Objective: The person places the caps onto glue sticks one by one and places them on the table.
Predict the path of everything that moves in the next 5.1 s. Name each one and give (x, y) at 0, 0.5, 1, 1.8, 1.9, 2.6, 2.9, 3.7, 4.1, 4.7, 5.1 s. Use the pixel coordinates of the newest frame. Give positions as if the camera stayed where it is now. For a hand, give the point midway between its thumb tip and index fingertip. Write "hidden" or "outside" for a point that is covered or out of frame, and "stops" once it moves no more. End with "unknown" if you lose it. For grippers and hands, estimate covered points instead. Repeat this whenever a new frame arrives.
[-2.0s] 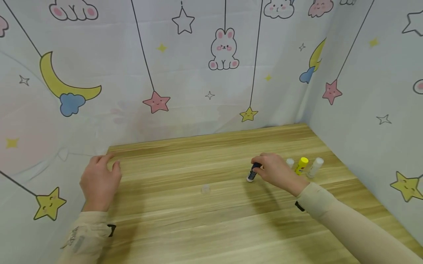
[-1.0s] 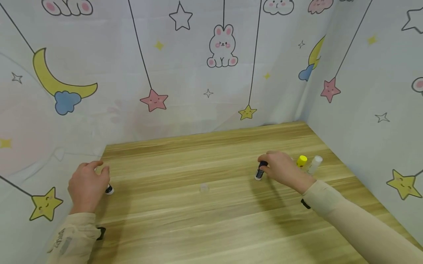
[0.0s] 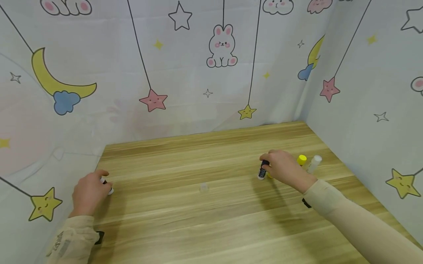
black glue stick with red label: (106, 186) (106, 186) (105, 186) (104, 184) (105, 184) (109, 179) (112, 178) (117, 175) (120, 173) (133, 168) (141, 164)
left hand: (107, 178) (103, 178) (103, 181) (105, 182) (105, 181) (110, 176) (113, 174) (118, 172) (121, 170) (135, 165) (142, 163)
right hand: (257, 164) (256, 163) (257, 161) (253, 160) (253, 160) (241, 160) (236, 161) (220, 165) (214, 167) (207, 173) (202, 177)

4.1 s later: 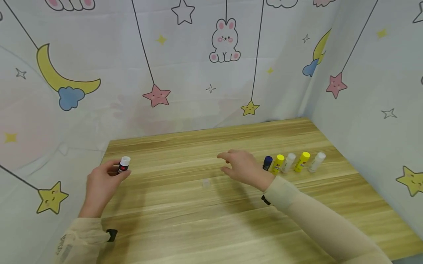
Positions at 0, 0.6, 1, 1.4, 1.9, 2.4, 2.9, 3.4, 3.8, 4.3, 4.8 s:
black glue stick with red label: (123, 168) (135, 163) (143, 160) (149, 159) (153, 159) (155, 159) (158, 158) (162, 157) (165, 158) (172, 158) (175, 159)
clear plastic cap: (206, 183) (206, 183) (206, 183) (206, 183) (206, 183) (206, 180) (210, 177) (215, 174) (218, 171) (220, 167) (220, 163)
left hand: (125, 165) (138, 160) (145, 158) (151, 157) (155, 157) (157, 158) (160, 157) (165, 156) (168, 156) (174, 156) (178, 157)
right hand: (216, 164) (209, 170) (204, 173) (201, 175) (198, 178) (200, 180) (204, 177) (208, 173) (210, 171) (213, 167) (212, 163)

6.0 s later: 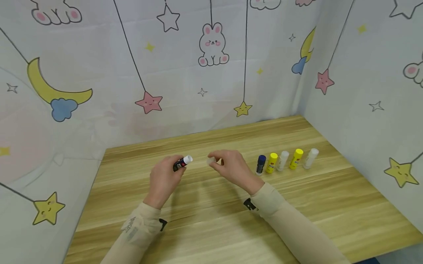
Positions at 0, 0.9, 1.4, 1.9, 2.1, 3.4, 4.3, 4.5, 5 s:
black glue stick with red label: (181, 164) (190, 165) stops
clear plastic cap: (211, 161) (209, 160) (207, 161) (206, 161) (206, 161) (206, 161) (205, 161) stops
left hand: (182, 163) (190, 165) stops

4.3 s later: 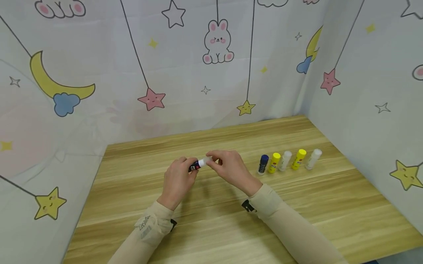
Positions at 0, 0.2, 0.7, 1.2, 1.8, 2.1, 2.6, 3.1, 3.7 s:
black glue stick with red label: (196, 165) (195, 166) (194, 166) (195, 167) (199, 165) (201, 160) (207, 164) (221, 167) (238, 168)
clear plastic cap: (208, 160) (207, 160) (205, 161) (204, 162) (207, 160) (207, 155) (215, 158) (227, 160) (241, 159)
left hand: (195, 166) (194, 166) (192, 166) (194, 168) (198, 166) (199, 163) (205, 163) (202, 158) (199, 157)
right hand: (202, 159) (202, 159) (199, 160) (199, 161) (202, 159) (202, 156) (209, 158) (220, 161) (234, 161)

